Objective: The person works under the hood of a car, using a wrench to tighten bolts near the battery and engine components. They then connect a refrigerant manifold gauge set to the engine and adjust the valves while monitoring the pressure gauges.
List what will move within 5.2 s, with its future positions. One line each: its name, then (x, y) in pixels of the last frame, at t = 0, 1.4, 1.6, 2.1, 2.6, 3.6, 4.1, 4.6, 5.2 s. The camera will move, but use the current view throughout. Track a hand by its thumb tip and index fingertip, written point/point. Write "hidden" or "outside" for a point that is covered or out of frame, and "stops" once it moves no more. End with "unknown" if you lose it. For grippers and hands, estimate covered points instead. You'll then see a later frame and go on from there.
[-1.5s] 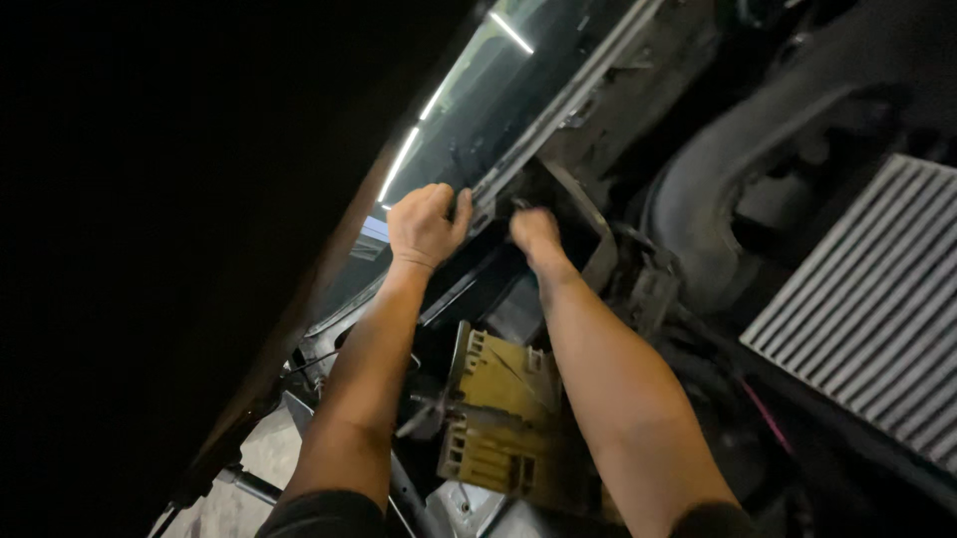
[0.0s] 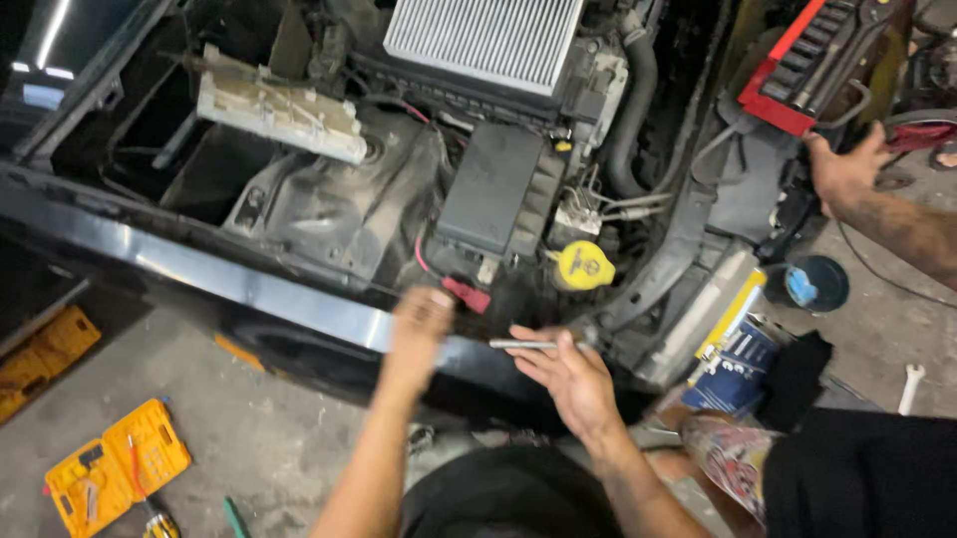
L-shaped metal socket wrench: (526, 344) (506, 254) (457, 282) (447, 289) (451, 303) (467, 255) (482, 258) (721, 346) (823, 25)
small chrome socket: hidden (723, 263) (805, 213) (843, 97) (801, 144) (713, 243) (764, 267) (723, 296) hidden
left hand: (445, 303)/(444, 309) (517, 269)/(506, 271) (470, 288)/(459, 296) (456, 297)/(440, 292) (456, 288)/(444, 290) (473, 268)/(460, 280) (489, 268)/(473, 278) (745, 370)/(731, 347) (509, 262)/(494, 274)
right hand: (568, 334)/(535, 340) (741, 257)/(721, 261) (836, 188)/(800, 208) (850, 99)/(851, 96) (851, 30)/(865, 28) (709, 239)/(709, 221) (747, 261)/(747, 248) (712, 292)/(690, 297) (818, 25)/(816, 34)

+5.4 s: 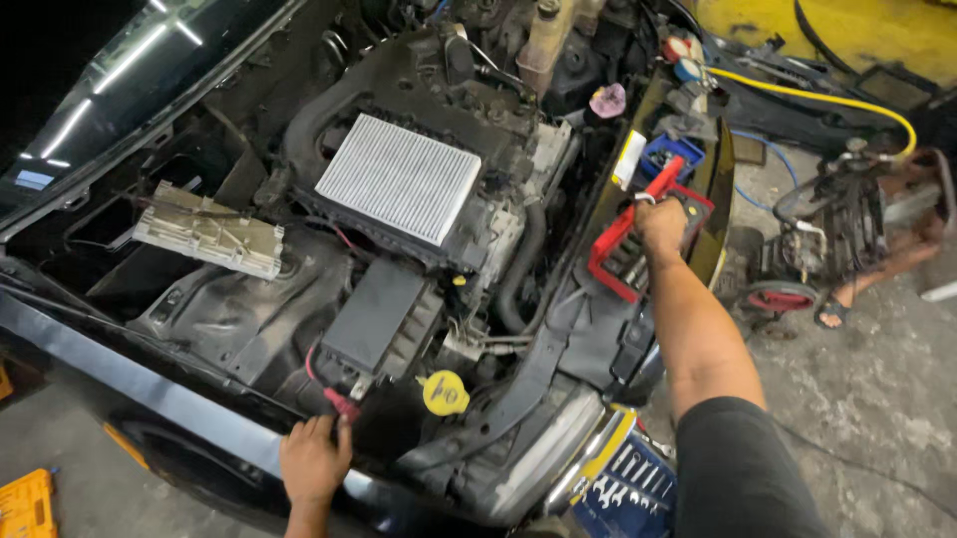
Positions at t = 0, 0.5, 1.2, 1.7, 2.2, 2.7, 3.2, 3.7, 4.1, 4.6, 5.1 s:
L-shaped metal socket wrench: (646, 200) (667, 214) (599, 313) (547, 387) (524, 422) (465, 470) (449, 455) (391, 480) (379, 453) (331, 488) (315, 531)
red metal socket set case: (646, 236) (649, 226) (644, 245) (644, 245) (644, 245) (644, 245) (644, 245) (644, 245) (644, 245) (644, 245) (663, 272)
left hand: (345, 419)/(334, 427) (345, 414)/(336, 421) (350, 420)/(342, 425) (356, 415)/(349, 420) (354, 448)/(351, 437) (347, 478)/(355, 462) (352, 472)/(356, 440) (401, 492)/(400, 487) (392, 459)/(394, 474) (356, 481)/(359, 507) (343, 484)/(354, 505)
right hand: (641, 198)/(660, 207) (655, 208)/(666, 221) (568, 298)/(577, 307) (531, 387)/(536, 388) (513, 426)/(517, 423) (456, 478)/(458, 475) (433, 469)/(439, 453) (504, 448)/(504, 436) (639, 381)/(636, 380) (699, 297)/(709, 289) (694, 282)/(677, 260)

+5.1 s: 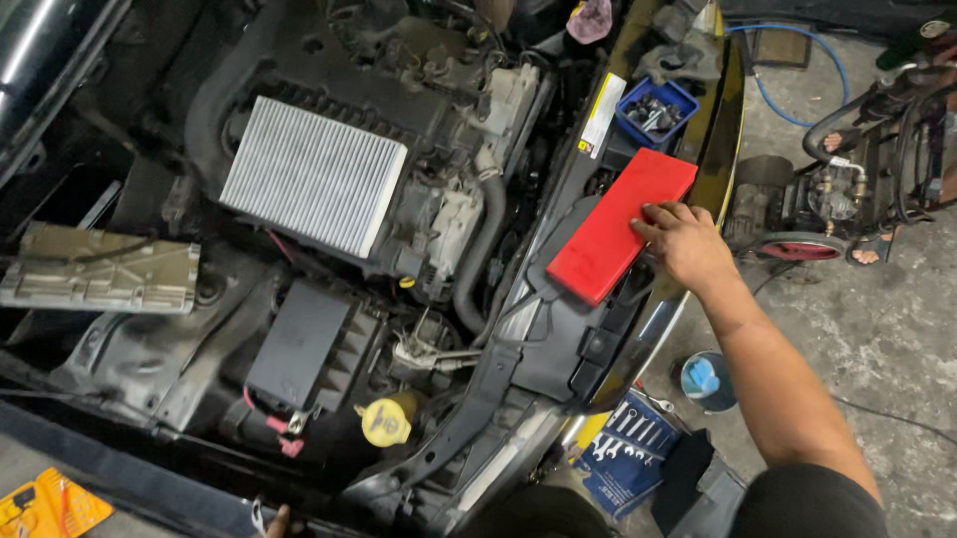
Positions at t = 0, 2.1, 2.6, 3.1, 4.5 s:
L-shaped metal socket wrench: (259, 520) hidden hidden hidden (275, 500)
red metal socket set case: (622, 226) (607, 204) (626, 206) stops
small blue tub of bolts: (655, 112) (655, 112) (651, 100) (657, 102) (554, 326)
right hand: (653, 245)/(634, 218) (662, 168)/(666, 137) (685, 93)/(691, 104) (696, 101)/(703, 107) (596, 337)/(608, 322)

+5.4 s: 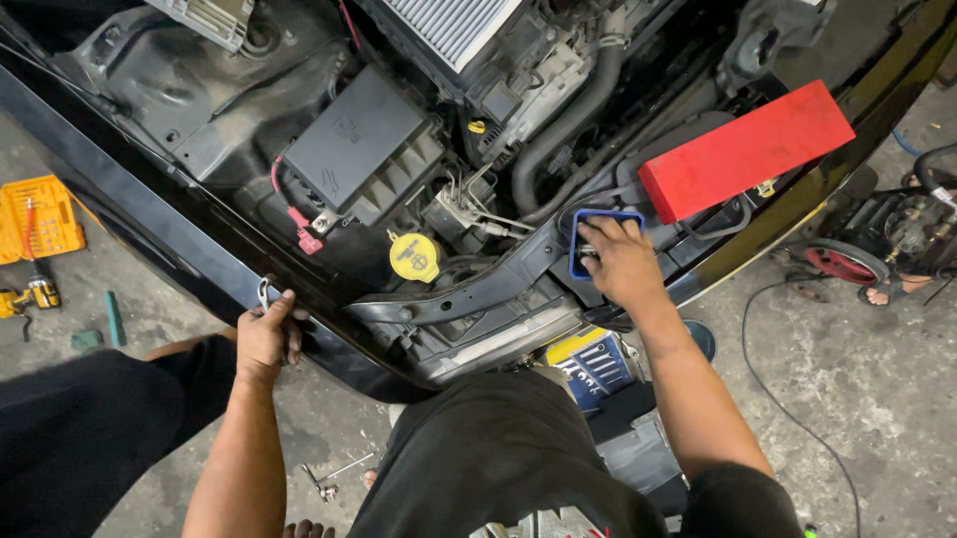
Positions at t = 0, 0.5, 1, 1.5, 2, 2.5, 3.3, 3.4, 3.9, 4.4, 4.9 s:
L-shaped metal socket wrench: (265, 300) (267, 300) (269, 299) (266, 299) (265, 298) (262, 299) (261, 294) (265, 290) (269, 269) (256, 268) (250, 387)
left hand: (288, 292)/(301, 318) (291, 292)/(304, 318) (291, 293)/(306, 318) (287, 292)/(303, 318) (287, 292)/(302, 317) (285, 291)/(299, 316) (284, 287)/(299, 312) (286, 283)/(298, 306) (288, 268)/(307, 287) (270, 266)/(294, 283) (248, 378)/(261, 375)
right hand: (588, 260)/(584, 230) (613, 248)/(609, 222) (620, 241)/(615, 228) (610, 252)/(597, 233) (652, 230)/(642, 213) (646, 232)/(633, 211) (630, 220)/(631, 212) (623, 214)/(629, 203) (429, 274)/(415, 253) (384, 280)/(380, 255) (238, 463)/(225, 443)

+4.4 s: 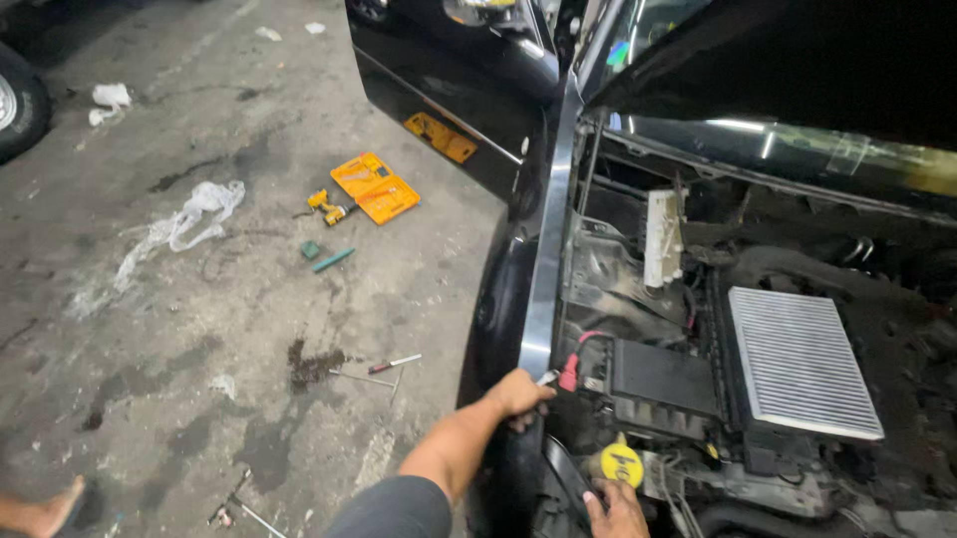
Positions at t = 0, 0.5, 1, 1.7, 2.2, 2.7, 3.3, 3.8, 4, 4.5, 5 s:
L-shaped metal socket wrench: (544, 380) (414, 393) (150, 474) (234, 484) (231, 466) (230, 469) (223, 467) (224, 456) (216, 454) (218, 448) (207, 446)
left hand: (552, 390)/(540, 409) (426, 391)/(426, 399) (170, 481)/(178, 477) (251, 486)/(245, 489) (241, 481)/(232, 477) (233, 493)/(223, 494) (218, 494)/(204, 496) (218, 484)/(203, 483) (210, 484)/(195, 481) (190, 484)/(183, 486) (172, 483)/(183, 485)
right hand: (581, 485)/(593, 471) (418, 434)/(428, 414) (300, 447)/(287, 435) (216, 503)/(162, 499) (209, 481)/(198, 476) (226, 458)/(210, 453) (241, 439)/(223, 434) (243, 428)/(227, 423) (241, 424)/(226, 419) (240, 413)/(232, 407) (221, 428)/(219, 424)

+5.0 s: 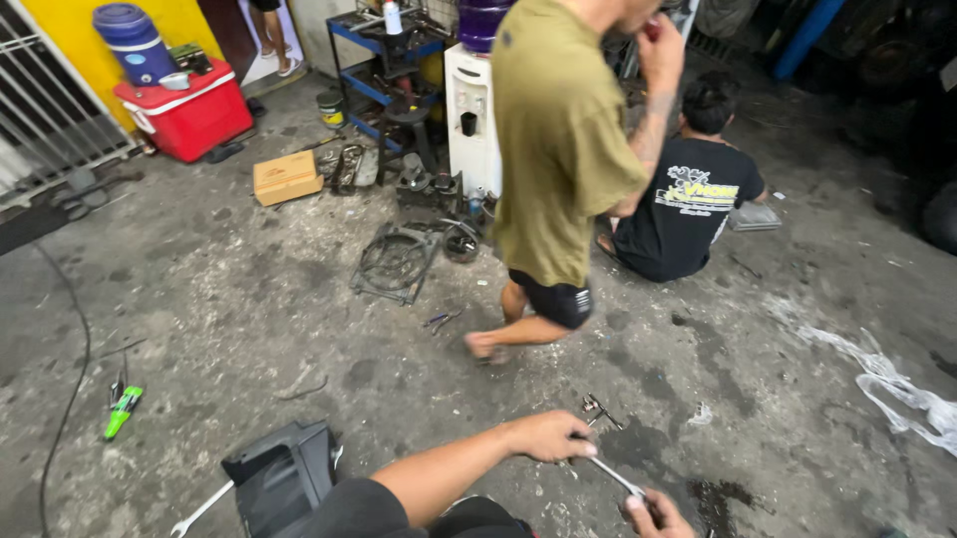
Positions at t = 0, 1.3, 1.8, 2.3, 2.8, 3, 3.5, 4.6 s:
L-shaped metal socket wrench: (613, 474) (504, 416) (502, 444) (503, 462) outside outside hidden hidden
left hand: (592, 455)/(585, 455) (480, 399)/(485, 397) (478, 423)/(485, 418) (492, 442)/(494, 443) outside outside outside outside
right hand: (625, 482)/(628, 474) (526, 423)/(537, 417) (542, 451)/(542, 455) (491, 500)/(512, 501) outside outside outside outside

